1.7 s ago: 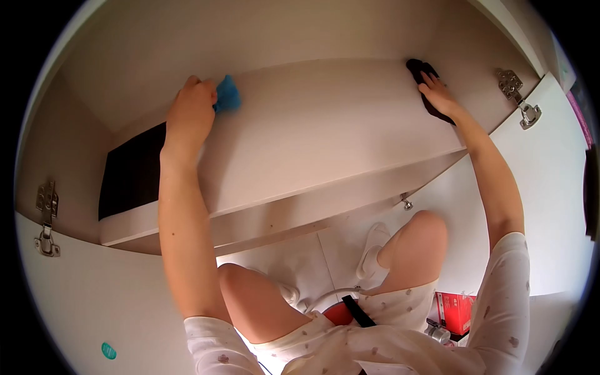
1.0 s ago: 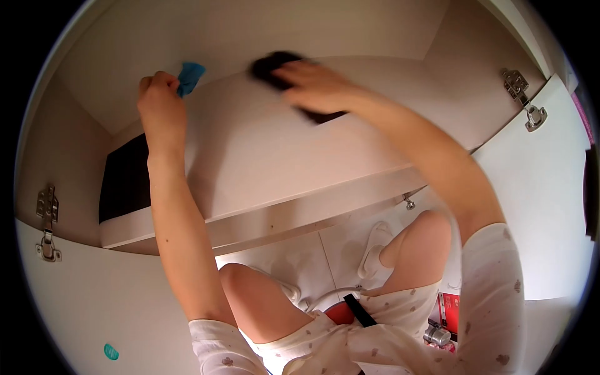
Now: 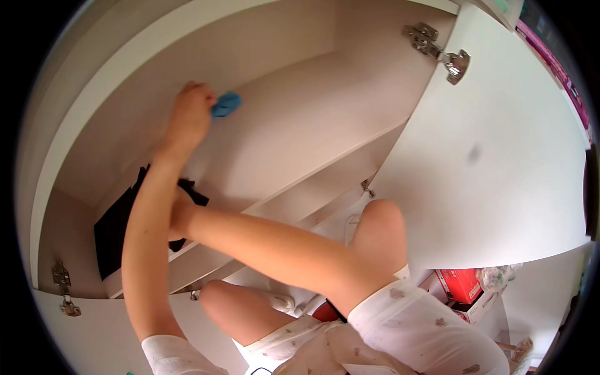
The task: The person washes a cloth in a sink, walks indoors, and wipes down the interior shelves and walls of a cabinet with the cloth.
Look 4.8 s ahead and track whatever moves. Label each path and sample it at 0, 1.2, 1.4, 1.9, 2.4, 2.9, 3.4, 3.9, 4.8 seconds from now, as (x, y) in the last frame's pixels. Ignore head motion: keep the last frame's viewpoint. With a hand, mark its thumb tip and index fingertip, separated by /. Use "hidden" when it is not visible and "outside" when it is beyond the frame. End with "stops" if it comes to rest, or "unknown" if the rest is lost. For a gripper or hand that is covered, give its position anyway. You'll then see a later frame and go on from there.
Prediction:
dark brown cloth: (185, 202) (268, 103) (246, 114) (192, 145) (192, 145) (192, 145) (192, 145) (192, 141) (109, 212)
blue fabric piece: (225, 105) (358, 85) stops
black rectangular sheet: (114, 230) (114, 230) (114, 230) (114, 230) (168, 253) (255, 238) (257, 220) (250, 227) (250, 227)
left hand: (207, 99)/(206, 99) (302, 107)/(275, 84) unknown
right hand: (144, 219)/(137, 204) (322, 111)/(322, 93) (321, 116)/(322, 97) (318, 116)/(320, 99) (329, 112)/(327, 101) (314, 169)/(303, 171) (312, 183)/(307, 187) (282, 131)/(282, 107) (271, 138)/(269, 112)

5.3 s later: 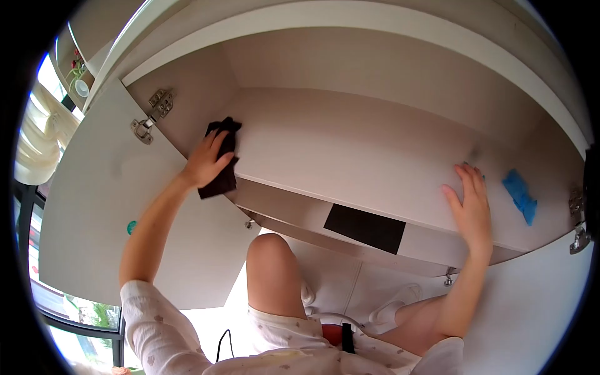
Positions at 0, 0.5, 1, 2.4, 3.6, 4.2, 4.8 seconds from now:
dark brown cloth: (220, 159) (235, 114) (456, 187) (452, 192) (509, 218) (383, 194) (513, 228)
blue fabric piece: (520, 196) (520, 196) (520, 196) (520, 196) (520, 196) (487, 171) (446, 148)
left hand: (230, 151)/(223, 129) (250, 113)/(246, 95) (462, 197)/(463, 163) (470, 225)/(462, 188) (509, 237)/(519, 219) (384, 222)/(409, 196) (527, 235)/(528, 206)
right hand: (446, 188)/(458, 169) (446, 185)/(460, 166) (478, 177)/(483, 167) (510, 192)/(506, 184) (548, 243)/(541, 233) (474, 186)/(488, 170) (529, 220)/(536, 210)

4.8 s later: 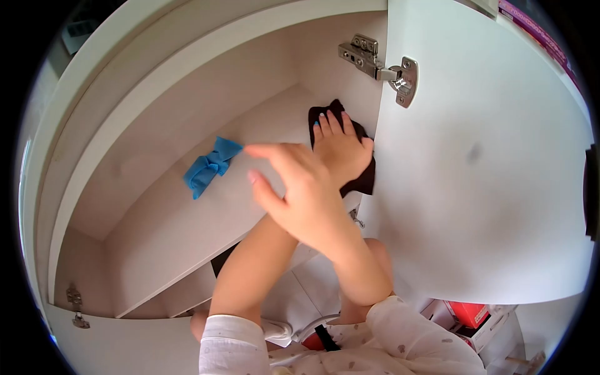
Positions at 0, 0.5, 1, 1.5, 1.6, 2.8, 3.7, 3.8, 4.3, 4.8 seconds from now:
dark brown cloth: (341, 145) (303, 105) (243, 200) (117, 286) (114, 283) (165, 195) (126, 232) (137, 220) (228, 137) (281, 106)
blue fabric piece: (212, 166) (212, 166) (212, 166) (212, 166) (212, 166) (212, 166) (217, 195) (218, 193) (209, 192) (209, 192)
left hand: (357, 137)/(337, 112) (317, 100)/(300, 82) (246, 230)/(250, 192) (111, 277)/(103, 265) (109, 276)/(101, 263) (170, 192)/(171, 169) (128, 230)/(126, 211) (140, 217)/(141, 196) (237, 137)/(248, 116) (304, 106)/(302, 88)
right hand: (261, 170)/(261, 151) (330, 120)/(329, 117) (321, 118)/(313, 116) (268, 148)/(270, 145) (270, 148)/(272, 146) (222, 176)/(220, 159) (232, 213)/(220, 198) (244, 194)/(236, 180) (320, 132)/(321, 131) (339, 131)/(339, 132)

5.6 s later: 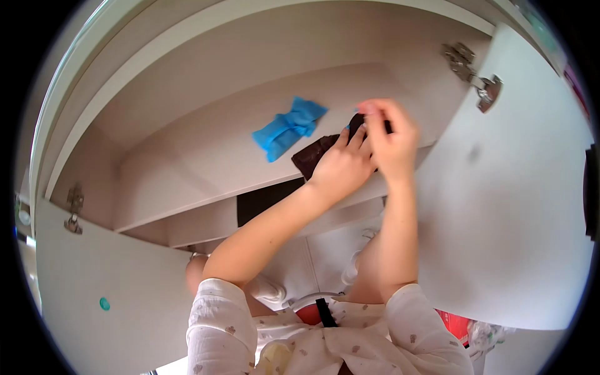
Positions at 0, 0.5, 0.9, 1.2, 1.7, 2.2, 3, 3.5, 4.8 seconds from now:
dark brown cloth: (333, 150) (171, 199) (120, 218) (171, 202) (183, 203) (126, 228) (126, 209) (96, 126) (86, 124)
left hand: (369, 158)/(382, 138) (181, 203)/(180, 188) (121, 216)/(118, 206) (187, 198)/(179, 189) (188, 212)/(185, 194) (133, 238)/(122, 220) (117, 208)/(123, 189) (123, 182)/(119, 182) (114, 198)/(112, 192)
right hand: (369, 107)/(366, 106) (273, 155)/(267, 141) (272, 151)/(268, 137) (270, 148)/(267, 134) (282, 146)/(279, 121) (282, 146)/(275, 119) (116, 197)/(123, 198) (90, 127)/(93, 117) (76, 134)/(78, 126)

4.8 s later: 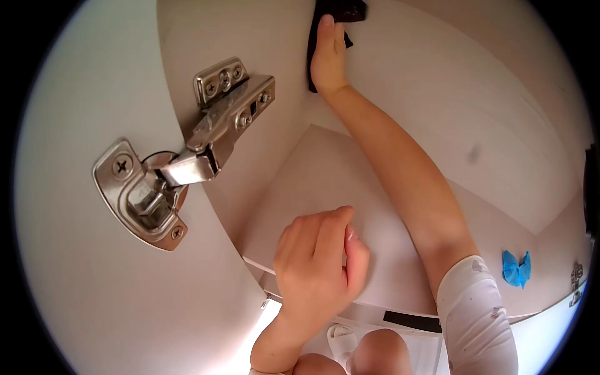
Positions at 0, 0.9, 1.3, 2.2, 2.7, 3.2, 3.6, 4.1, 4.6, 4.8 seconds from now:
dark brown cloth: (328, 28) (316, 47) (273, 112) (313, 66) (302, 141) (260, 232) (465, 325) (531, 341) (572, 253) (571, 241)
left hand: (336, 227)/(343, 211) (332, 227)/(334, 217) (335, 228)/(337, 218) (340, 234)/(338, 237) (331, 233)/(333, 231) (278, 374)/(305, 365) outside/(389, 369) (505, 332)/(498, 333) (526, 307)/(527, 307) (524, 306)/(524, 299)
right hand: (304, 16)/(300, 13) (302, 41)/(301, 27) (275, 139)/(263, 128) (292, 57)/(300, 46) (301, 165)/(314, 161) (288, 265)/(283, 253) (484, 298)/(484, 303) (544, 334)/(549, 309) (567, 266)/(576, 248) (572, 237)/(576, 225)

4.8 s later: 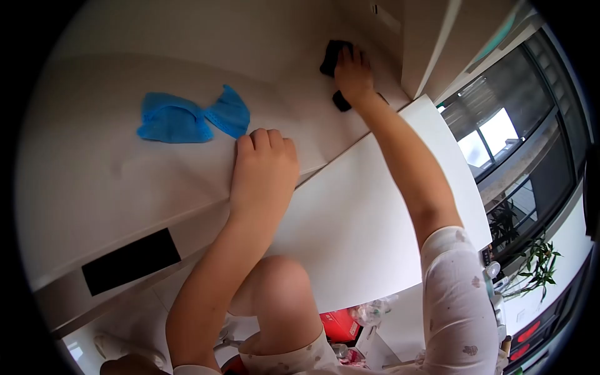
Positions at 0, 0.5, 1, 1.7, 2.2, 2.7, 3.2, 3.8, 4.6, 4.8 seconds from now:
dark brown cloth: (341, 71) (372, 73) (348, 48) (309, 84) (339, 80) (355, 126) (306, 88) (333, 136) (309, 89) (353, 61)
left hand: (283, 163)/(274, 154) (285, 166)/(269, 147) (288, 164)/(273, 140) (286, 167)/(272, 144) (286, 169)/(272, 145) (278, 167)/(272, 149) (285, 171)/(272, 149) (289, 170)/(273, 149) (286, 171)/(272, 148) (289, 170)/(275, 144)
right hand: (342, 66)/(346, 53) (371, 81)/(378, 64) (334, 44)/(339, 26) (297, 87)/(296, 70) (323, 74)/(327, 55) (347, 135)/(346, 114) (299, 90)/(295, 74) (332, 144)/(321, 141) (297, 90)/(296, 70) (334, 56)/(340, 37)

